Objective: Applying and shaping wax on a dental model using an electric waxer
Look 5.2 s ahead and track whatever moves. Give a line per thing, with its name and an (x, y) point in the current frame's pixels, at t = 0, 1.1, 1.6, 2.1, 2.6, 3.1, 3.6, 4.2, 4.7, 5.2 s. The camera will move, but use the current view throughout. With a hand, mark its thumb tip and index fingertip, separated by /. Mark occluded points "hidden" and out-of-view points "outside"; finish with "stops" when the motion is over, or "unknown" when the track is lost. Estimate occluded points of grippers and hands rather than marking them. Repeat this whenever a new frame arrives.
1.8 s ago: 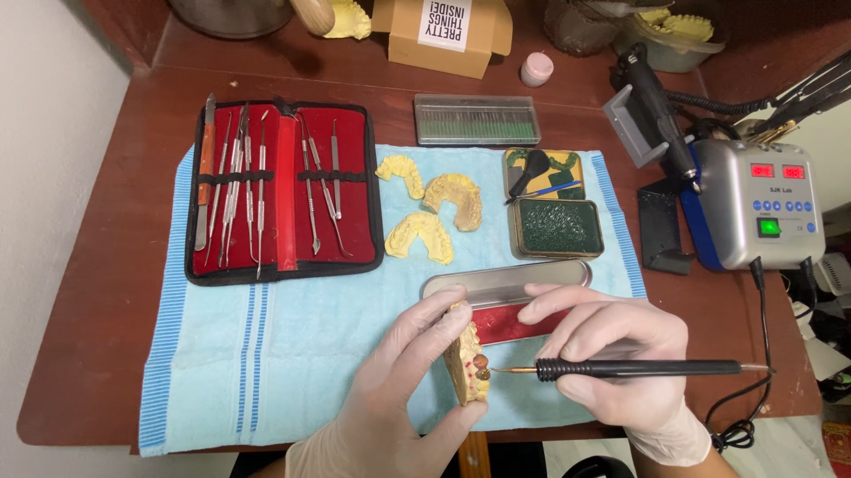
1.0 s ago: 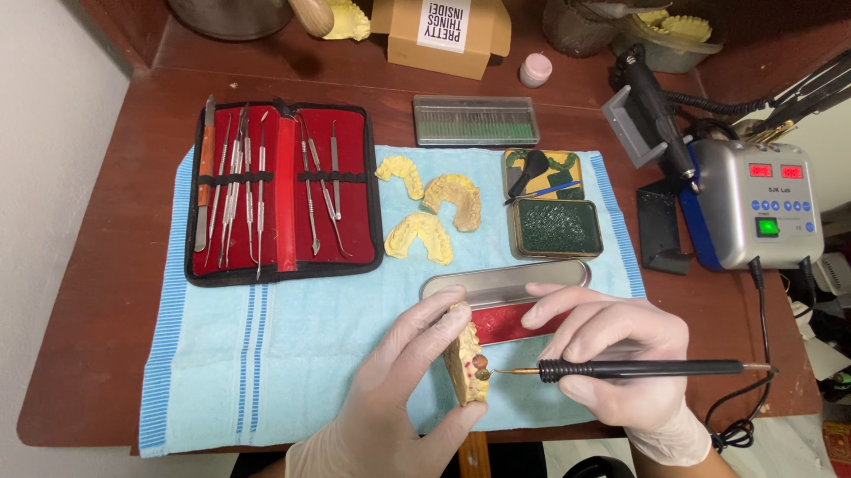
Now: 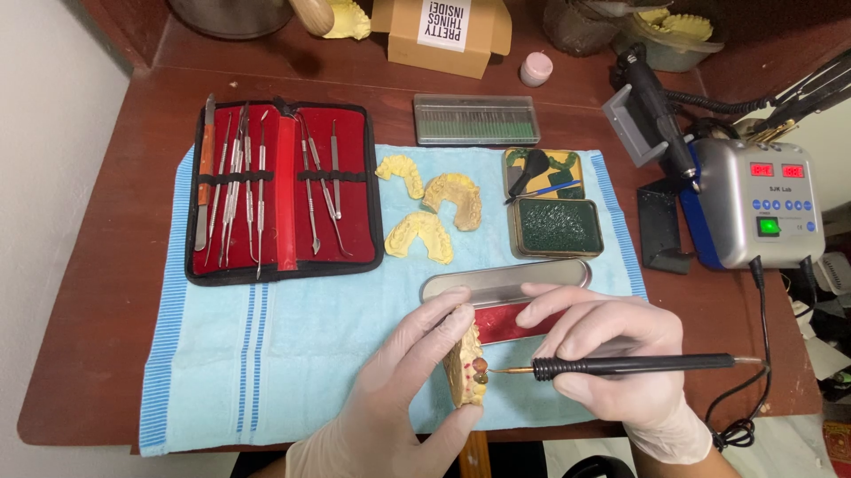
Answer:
black electric waxer pen: (625, 365) (632, 386) (627, 384) (627, 380) (627, 374) (626, 374) (633, 378) (633, 380) (646, 384) (620, 400)
left hand: (470, 399)/(468, 313) (493, 394)/(443, 335) (495, 392)/(444, 335) (496, 391)/(444, 335) (497, 391)/(446, 334) (495, 392)/(447, 336) (494, 392)/(446, 336) (499, 397)/(447, 334) (471, 430)/(475, 333) (454, 412)/(487, 331)
right hand: (554, 380)/(568, 364) (567, 392)/(581, 371) (558, 391)/(576, 370) (562, 388)/(575, 368) (562, 382)/(574, 358) (561, 382)/(575, 361) (568, 385)/(580, 367) (567, 388)/(579, 367) (593, 394)/(599, 363) (556, 396)/(576, 374)

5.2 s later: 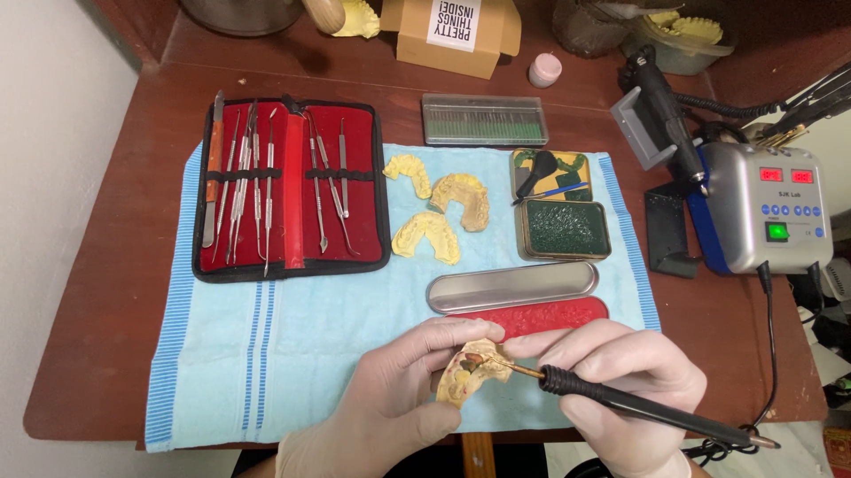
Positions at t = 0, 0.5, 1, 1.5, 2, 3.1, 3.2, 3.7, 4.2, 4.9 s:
yellow dental model with wax teeth: (469, 370) (470, 368) (471, 370) (472, 371) (468, 376) (454, 358) (457, 362) (460, 361) (466, 356) (475, 345)
black electric waxer pen: (630, 404) (622, 403) (625, 405) (626, 405) (634, 388) (620, 327) stops
left hand: (462, 412)/(496, 332) (466, 409)/(489, 328) (465, 410)/(491, 330) (459, 412)/(491, 331) (430, 353)/(495, 336) (424, 340)/(435, 318) (429, 341)/(445, 319) (429, 350)/(455, 301) (442, 353)/(464, 291) (464, 363)/(464, 289)
right hand: (565, 398)/(585, 377) (552, 399)/(572, 377) (548, 401)/(572, 379) (550, 397)/(573, 379) (576, 386)/(590, 363) (553, 322)/(563, 315) stops

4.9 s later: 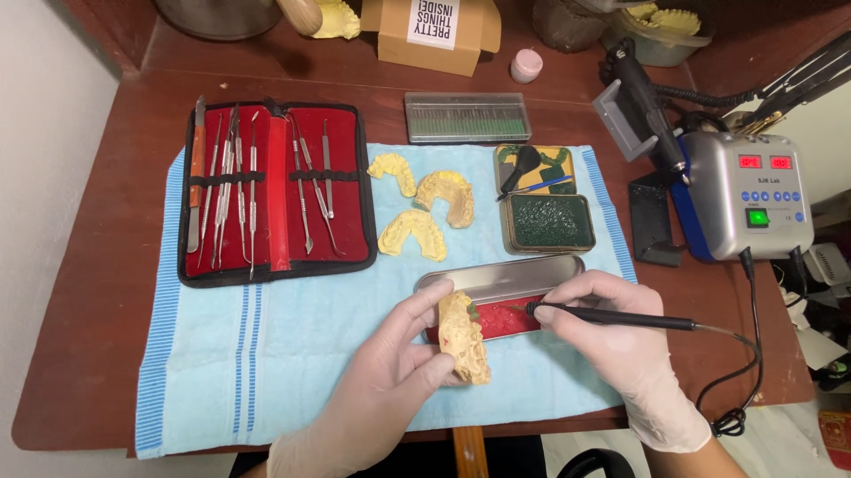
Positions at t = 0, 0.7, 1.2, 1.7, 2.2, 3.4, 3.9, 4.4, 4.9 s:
black electric waxer pen: (604, 316) (604, 317) (604, 317) (607, 319) (639, 337) (606, 319) stops
right hand: (539, 312)/(549, 309) (539, 311)/(548, 307) (540, 311)/(549, 307) (541, 313)/(551, 310) (560, 329)/(574, 315) (543, 314)/(550, 311) stops

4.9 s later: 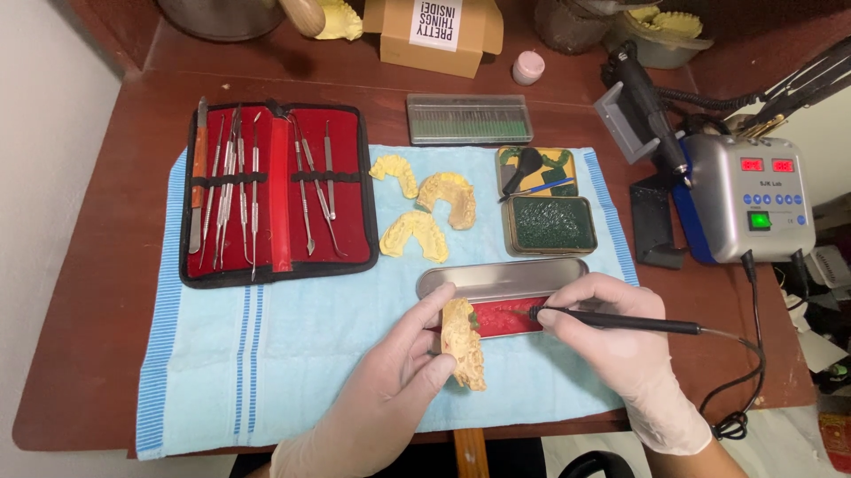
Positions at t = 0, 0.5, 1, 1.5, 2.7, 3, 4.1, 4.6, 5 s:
black electric waxer pen: (608, 320) (605, 320) (604, 319) (607, 319) (623, 322) (629, 356) (623, 359) stops
right hand: (543, 315)/(552, 311) (541, 314)/(551, 313) (541, 313)/(549, 312) (544, 314)/(552, 315) (551, 317)/(563, 318) (552, 351)/(565, 336) (549, 357)/(557, 339) stops

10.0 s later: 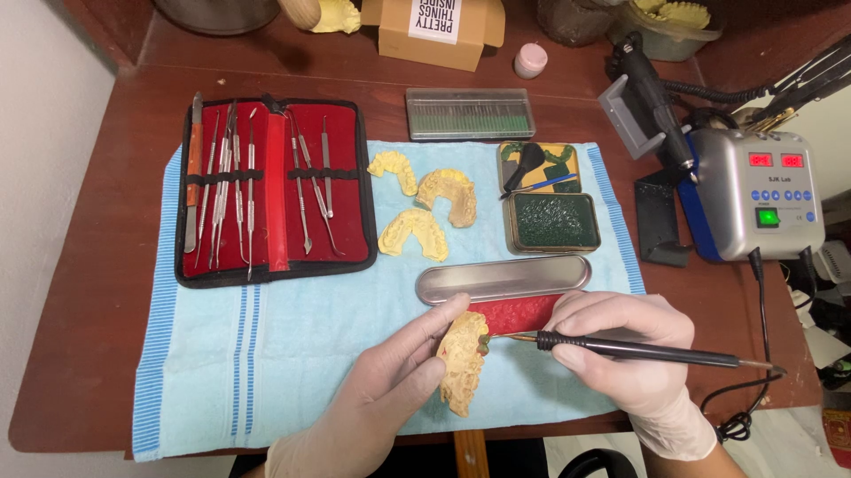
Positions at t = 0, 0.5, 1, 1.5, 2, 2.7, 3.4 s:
left hand: (444, 359)/(470, 299) (441, 359)/(466, 301) (448, 366)/(471, 303) (450, 370)/(477, 305) (448, 369)/(473, 306) (464, 389)/(476, 333) (462, 392)/(475, 343)
right hand: (554, 350)/(565, 335) (555, 353)/(564, 335) (568, 362)/(579, 336) (551, 363)/(563, 341) (555, 361)/(565, 339) (574, 364)/(583, 339) (568, 365)/(577, 339)

